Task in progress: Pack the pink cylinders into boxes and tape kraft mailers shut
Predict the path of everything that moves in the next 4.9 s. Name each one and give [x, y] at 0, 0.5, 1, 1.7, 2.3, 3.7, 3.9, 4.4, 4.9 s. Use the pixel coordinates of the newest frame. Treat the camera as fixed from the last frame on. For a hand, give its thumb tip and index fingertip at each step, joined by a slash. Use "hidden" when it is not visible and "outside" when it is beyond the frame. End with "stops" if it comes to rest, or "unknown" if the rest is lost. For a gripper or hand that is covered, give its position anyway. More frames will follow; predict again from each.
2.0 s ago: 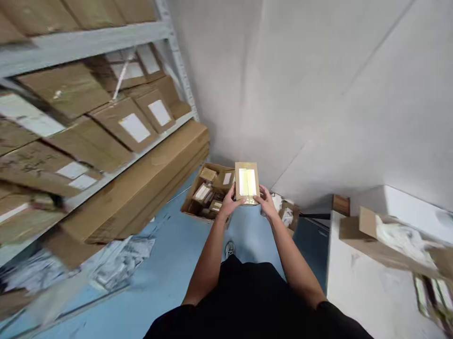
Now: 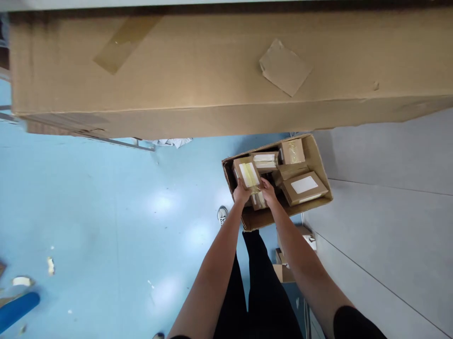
small kraft parcel with white label and yellow tape: [247, 174] [235, 174] [236, 166] stops
narrow taped kraft parcel: [259, 200] [258, 194] [257, 188] [249, 184] stops
larger kraft parcel with white labels: [304, 187] [304, 187] [304, 187] [304, 187] [304, 187] [295, 192] [298, 194] [297, 199] [351, 226]
left hand: [251, 190]/[236, 178] [246, 193]/[242, 180] [254, 229]/[250, 227] [252, 208]/[256, 193] [332, 282]/[347, 247] unknown

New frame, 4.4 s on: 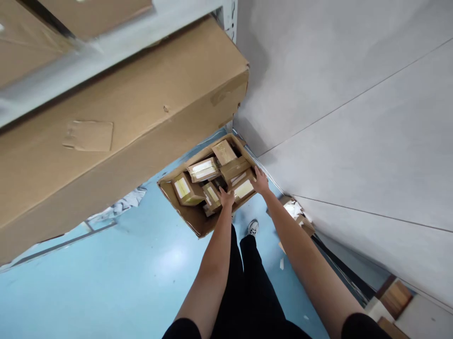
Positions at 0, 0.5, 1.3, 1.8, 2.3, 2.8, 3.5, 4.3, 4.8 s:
larger kraft parcel with white labels: [243, 187] [255, 193] hidden hidden hidden hidden hidden hidden hidden
left hand: [233, 189]/[222, 184] [249, 189]/[243, 171] outside outside outside outside outside outside unknown
right hand: [251, 180]/[254, 167] [277, 190]/[284, 170] outside outside outside outside outside outside outside

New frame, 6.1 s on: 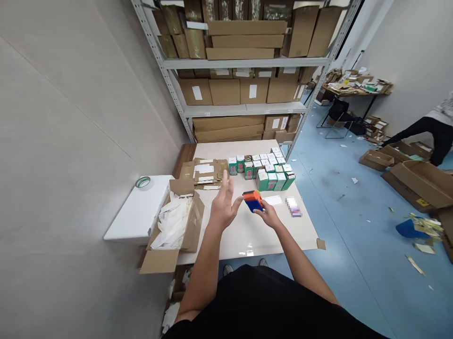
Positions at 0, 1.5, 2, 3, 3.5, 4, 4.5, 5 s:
orange and blue tape dispenser: [253, 200] [140, 217] [140, 210] stops
green and white product box: [263, 180] [263, 180] [263, 180] [262, 178] [256, 182] [250, 188] [247, 214] [246, 213]
left hand: [243, 197]/[239, 178] [107, 243]/[104, 236] [199, 194]/[198, 185] [261, 175]/[260, 177] [258, 178]/[254, 178] [247, 187]/[245, 183] [241, 212]/[242, 206] [245, 215]/[245, 207]
right hand: [254, 210]/[254, 203] [143, 219]/[140, 212] [222, 197]/[221, 190] [265, 182]/[266, 174] [258, 184]/[257, 177] [253, 189]/[255, 181] [247, 215]/[251, 210] [250, 221]/[250, 211]

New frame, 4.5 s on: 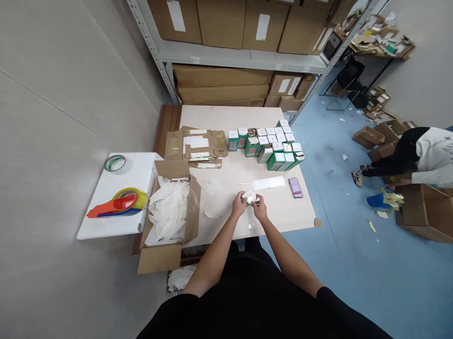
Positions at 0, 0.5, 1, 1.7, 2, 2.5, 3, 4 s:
pink cylinder: hidden hidden hidden hidden hidden [247, 197] [248, 197] [260, 184]
left hand: [245, 198]/[245, 191] [250, 202]/[249, 192] [246, 191]/[243, 187] [248, 199]/[250, 190] [250, 199]/[249, 190] [248, 207]/[250, 190] [250, 206]/[249, 191] unknown
right hand: [252, 201]/[255, 195] [255, 207]/[254, 196] [255, 206]/[256, 196] [256, 207]/[253, 198] [256, 206]/[253, 198] [251, 200]/[254, 197] [257, 197]/[257, 193] [264, 181]/[266, 170]

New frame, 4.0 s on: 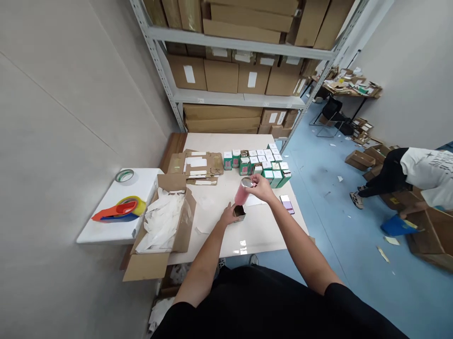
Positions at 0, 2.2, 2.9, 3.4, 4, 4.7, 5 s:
green and white product box: hidden [251, 222] [251, 222] [251, 222] [247, 217] [237, 216] [237, 214]
pink cylinder: [243, 192] [261, 191] [251, 195] [247, 199] [240, 204] [234, 202] [234, 206]

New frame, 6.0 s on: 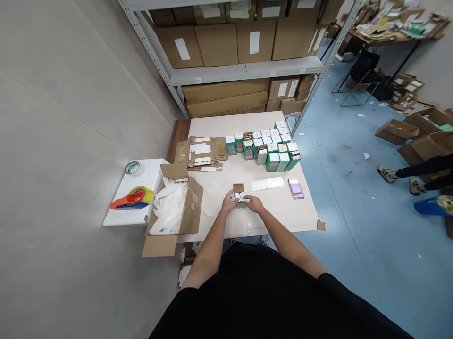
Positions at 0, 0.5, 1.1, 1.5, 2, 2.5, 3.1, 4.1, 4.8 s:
orange and blue tape dispenser: [132, 199] [132, 199] [132, 199] [132, 199] [132, 199] [132, 199] [134, 201] [272, 198] [299, 211]
green and white product box: [239, 198] [240, 200] [240, 200] [225, 187] [219, 186] stops
left hand: [238, 198]/[235, 190] [238, 205]/[238, 199] [235, 204]/[239, 196] [220, 192]/[223, 183] [208, 190]/[207, 179] [167, 202]/[162, 192] [110, 243]/[105, 237] [221, 176]/[219, 169] [248, 176]/[246, 171]
right hand: [245, 204]/[242, 200] [246, 203]/[244, 197] [245, 205]/[243, 198] [229, 194]/[226, 183] [224, 192]/[224, 182] [192, 198]/[190, 190] [136, 211]/[135, 208] [269, 205]/[269, 204] [286, 200]/[285, 195]

